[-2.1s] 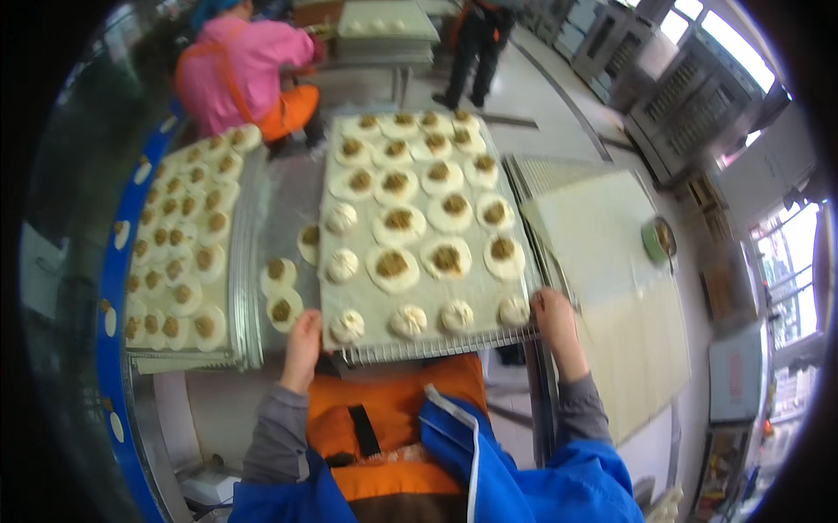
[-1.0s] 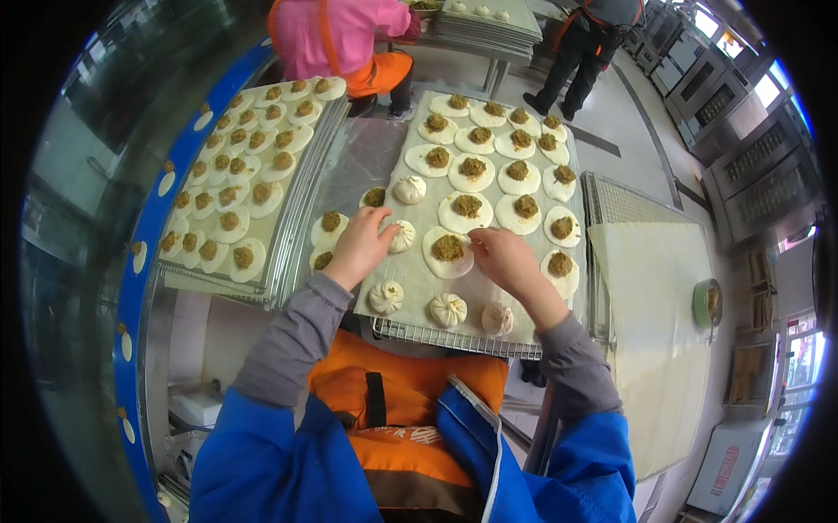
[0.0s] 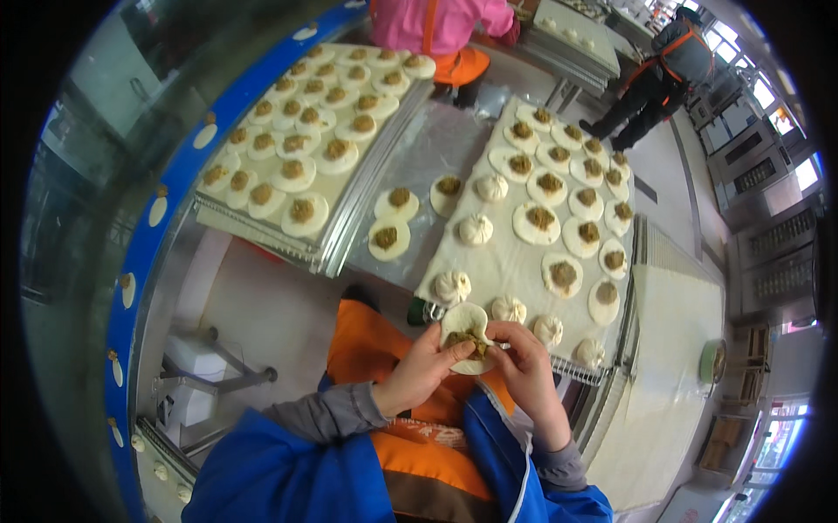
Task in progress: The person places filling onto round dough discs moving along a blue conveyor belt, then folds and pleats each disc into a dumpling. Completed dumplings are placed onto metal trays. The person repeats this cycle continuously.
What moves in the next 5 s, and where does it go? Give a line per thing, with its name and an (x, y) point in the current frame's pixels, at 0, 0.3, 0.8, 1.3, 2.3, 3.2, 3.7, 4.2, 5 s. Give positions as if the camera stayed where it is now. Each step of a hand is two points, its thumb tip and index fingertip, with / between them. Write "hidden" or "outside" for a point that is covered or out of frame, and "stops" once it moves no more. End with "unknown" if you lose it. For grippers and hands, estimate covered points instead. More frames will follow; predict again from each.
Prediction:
filled dough disc / dumpling: (467, 340) (439, 365) (434, 375) (433, 384) (427, 404) (434, 388) (432, 383) (426, 384) (416, 389)
left hand: (465, 336)/(477, 316) (448, 366)/(447, 343) (440, 375)/(444, 359) (433, 376)/(441, 366) (429, 399)/(448, 390) (431, 391)/(448, 368) (416, 358)/(440, 360) (418, 354)/(439, 363) (410, 350)/(437, 380)
right hand: (481, 350)/(487, 332) (467, 368)/(470, 362) (460, 379)/(464, 371) (450, 384)/(451, 372) (448, 404)/(442, 392) (448, 393)/(446, 381) (443, 384)/(438, 369) (440, 385)/(435, 376) (433, 397)/(428, 381)

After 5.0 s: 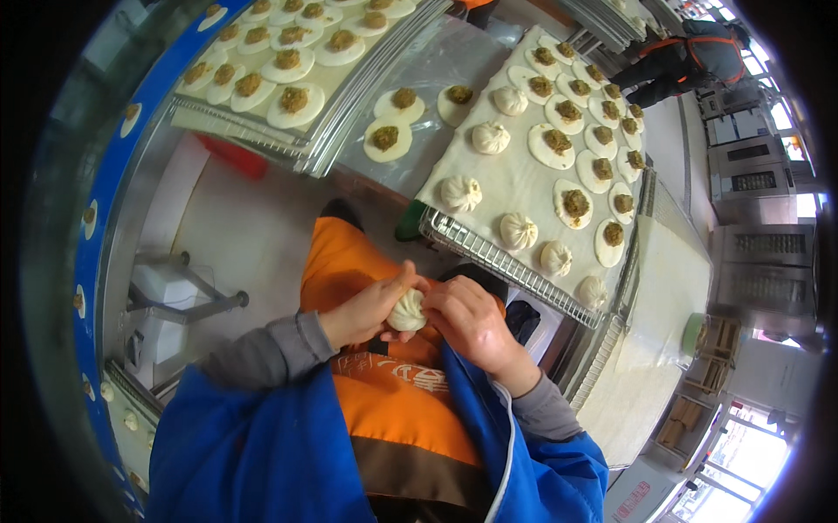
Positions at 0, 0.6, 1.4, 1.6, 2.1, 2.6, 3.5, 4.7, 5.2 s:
lined wire tray of filled dough discs: (295, 55) (295, 55) (295, 55) (295, 55) (295, 55) (295, 55) (321, 55) (322, 43) (339, 26)
filled dough disc / dumpling: (407, 310) (458, 260) (593, 166) (594, 165) (601, 162) (590, 150) (512, 104) stops
left hand: (408, 262)/(432, 300) (434, 240)/(454, 259) (538, 176)/(552, 203) (542, 174)/(556, 199) (548, 171)/(562, 199) (533, 154)/(547, 180) (195, 109)/(199, 112) (194, 87)/(205, 94) (194, 53)/(211, 61)
right hand: (430, 319)/(428, 299) (453, 296)/(463, 274) (574, 222)/(577, 219) (572, 223)/(574, 221) (582, 218)/(586, 209) (554, 221)/(568, 169) (360, 148)/(358, 150) (336, 120)/(337, 130) (395, 107)/(385, 120)

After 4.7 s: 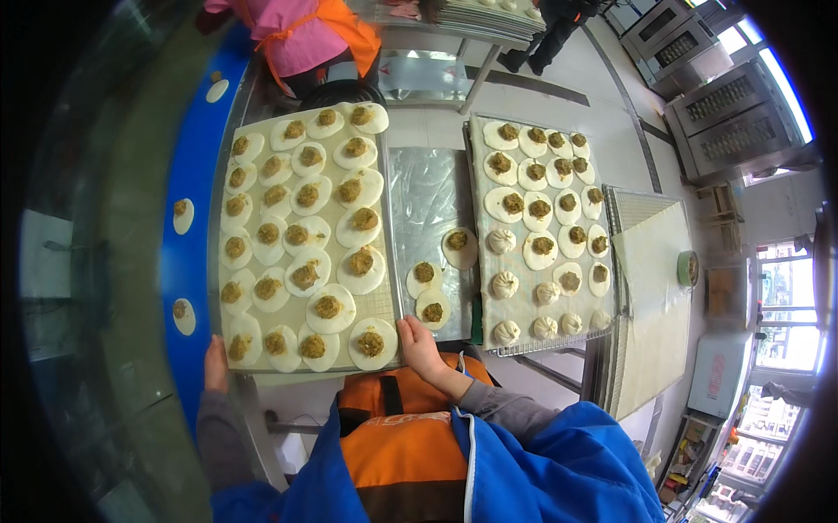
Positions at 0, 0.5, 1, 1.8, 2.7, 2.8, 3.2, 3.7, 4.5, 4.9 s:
lined wire tray of filled dough discs: (304, 235) (331, 235) (577, 245) (630, 264) (650, 258) stops
filled dough disc / dumpling: (568, 278) (568, 278) (568, 278) (568, 278) (568, 278) (568, 278) (568, 278) (523, 271) (458, 257) (432, 279)
left hand: (214, 336)/(226, 332) (222, 341)/(238, 331) (465, 318)/(465, 313) (597, 344)/(588, 343) (538, 355)/(538, 338) (501, 348)/(503, 331) (442, 274)/(447, 265) (494, 302)/(496, 297) (479, 269)/(477, 247) (451, 294)/(447, 263)
right hand: (397, 324)/(397, 325) (448, 304)/(442, 312) (635, 352)/(626, 355) (667, 353)/(660, 354) (580, 348)/(579, 318) (575, 338)/(572, 307) (568, 300)/(574, 272) (526, 275)/(538, 263) (485, 270)/(474, 257) (454, 270)/(448, 267)

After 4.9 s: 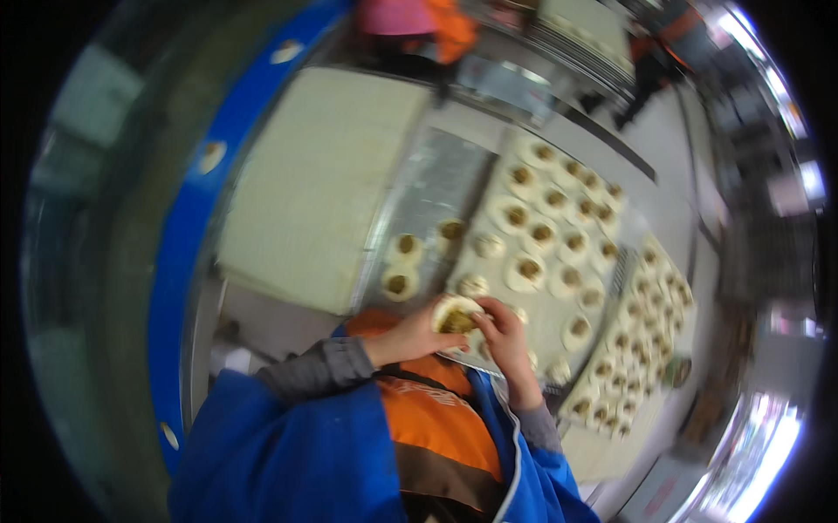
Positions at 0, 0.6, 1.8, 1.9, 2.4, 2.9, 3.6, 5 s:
filled dough disc / dumpling: (456, 318) (421, 315) (449, 412) (467, 423) (493, 413) (498, 407) (508, 398) (523, 406)
left hand: (467, 338)/(472, 308) (424, 323)/(423, 308) (448, 398)/(451, 383) (466, 412)/(472, 401) (485, 407)/(496, 391) (492, 404)/(506, 386) (498, 394)/(509, 375) (521, 377)/(528, 385)
right hand: (476, 315)/(472, 310) (440, 302)/(430, 286) (462, 406)/(448, 393) (477, 417)/(468, 407) (502, 414)/(505, 402) (508, 410)/(513, 402) (517, 402)/(520, 394) (531, 408)/(536, 399)

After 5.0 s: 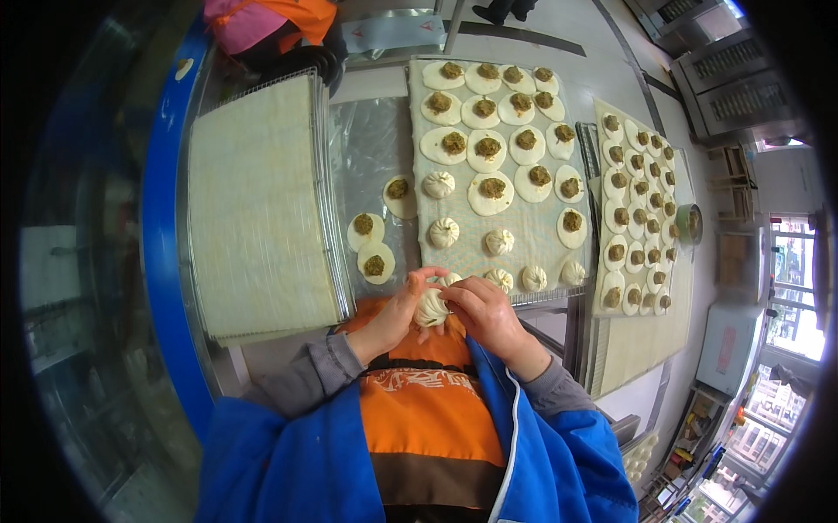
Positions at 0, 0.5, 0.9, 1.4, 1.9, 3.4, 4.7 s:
filled dough disc / dumpling: (431, 307) (430, 315) (446, 298) (451, 278) (468, 263) hidden hidden
dough disc with filling: hidden (177, 149) (177, 149) (177, 149) (177, 149) (147, 303) (197, 420)
dough disc with filling: hidden hidden (198, 61) (198, 61) (198, 61) (198, 61) (148, 286)
left hand: (415, 271)/(448, 285) (416, 276)/(447, 303) (432, 274)/(452, 282) (436, 242)/(459, 262) (446, 231)/(474, 247) (162, 294)/(152, 295) (210, 422)/(206, 413)
right hand: (452, 310)/(447, 295) (455, 321)/(448, 308) (454, 308)/(458, 294) (507, 194)/(507, 188) (505, 232)/(502, 233) (508, 203)/(498, 172) (169, 279)/(161, 260)

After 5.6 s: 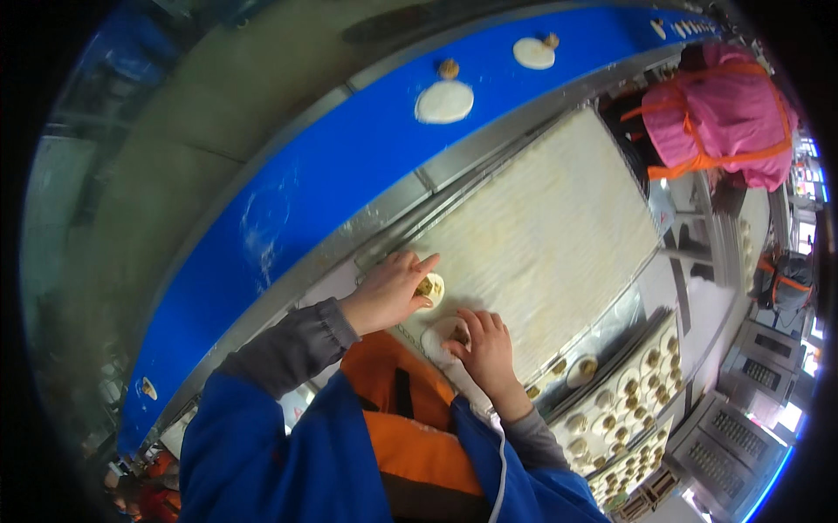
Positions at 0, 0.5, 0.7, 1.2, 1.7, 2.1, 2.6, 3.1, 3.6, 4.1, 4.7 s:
round dough disc: (444, 102) (444, 102) (444, 102) (269, 225) (224, 278) (332, 360) (493, 421) (502, 393) stops
round dough disc: (533, 54) (533, 54) (533, 54) (363, 131) (332, 208) (477, 385) (474, 372) stops
round dough disc: hidden hidden hidden hidden hidden hidden hidden (496, 109) (496, 109) (319, 168) (250, 244)
lump of brown filling: (448, 69) (365, 113) (334, 133) (260, 231) (217, 289) (315, 362) (485, 424) (498, 396) stops
lump of brown filling: (551, 42) (490, 49) (454, 69) (365, 135) (333, 217) (476, 393) (474, 378) stops
lump of brown filling: hidden hidden hidden hidden hidden hidden hidden (512, 85) (512, 85) (314, 165) (243, 242)
lump of brown filling: hidden hidden hidden hidden hidden hidden hidden hidden (558, 39) (501, 56) (407, 111)
left hand: (421, 288)/(432, 255) (381, 125)/(383, 103) (341, 146)/(340, 126) (270, 245)/(266, 217) (222, 297)/(215, 268) (311, 368)/(319, 336) (482, 433)/(491, 403) (470, 398)/(482, 377) (398, 118)/(387, 94) (328, 201)/(333, 178) (251, 264)/(246, 244)
right hand: (451, 339)/(464, 310) (508, 90)/(501, 67) (481, 85)/(469, 71) (380, 142)/(387, 109) (347, 237)/(350, 201) (480, 402)/(473, 372) (502, 418)/(499, 390) (510, 396)/(515, 373) (557, 236)/(553, 220) (519, 71)/(510, 55) (422, 121)/(422, 108)

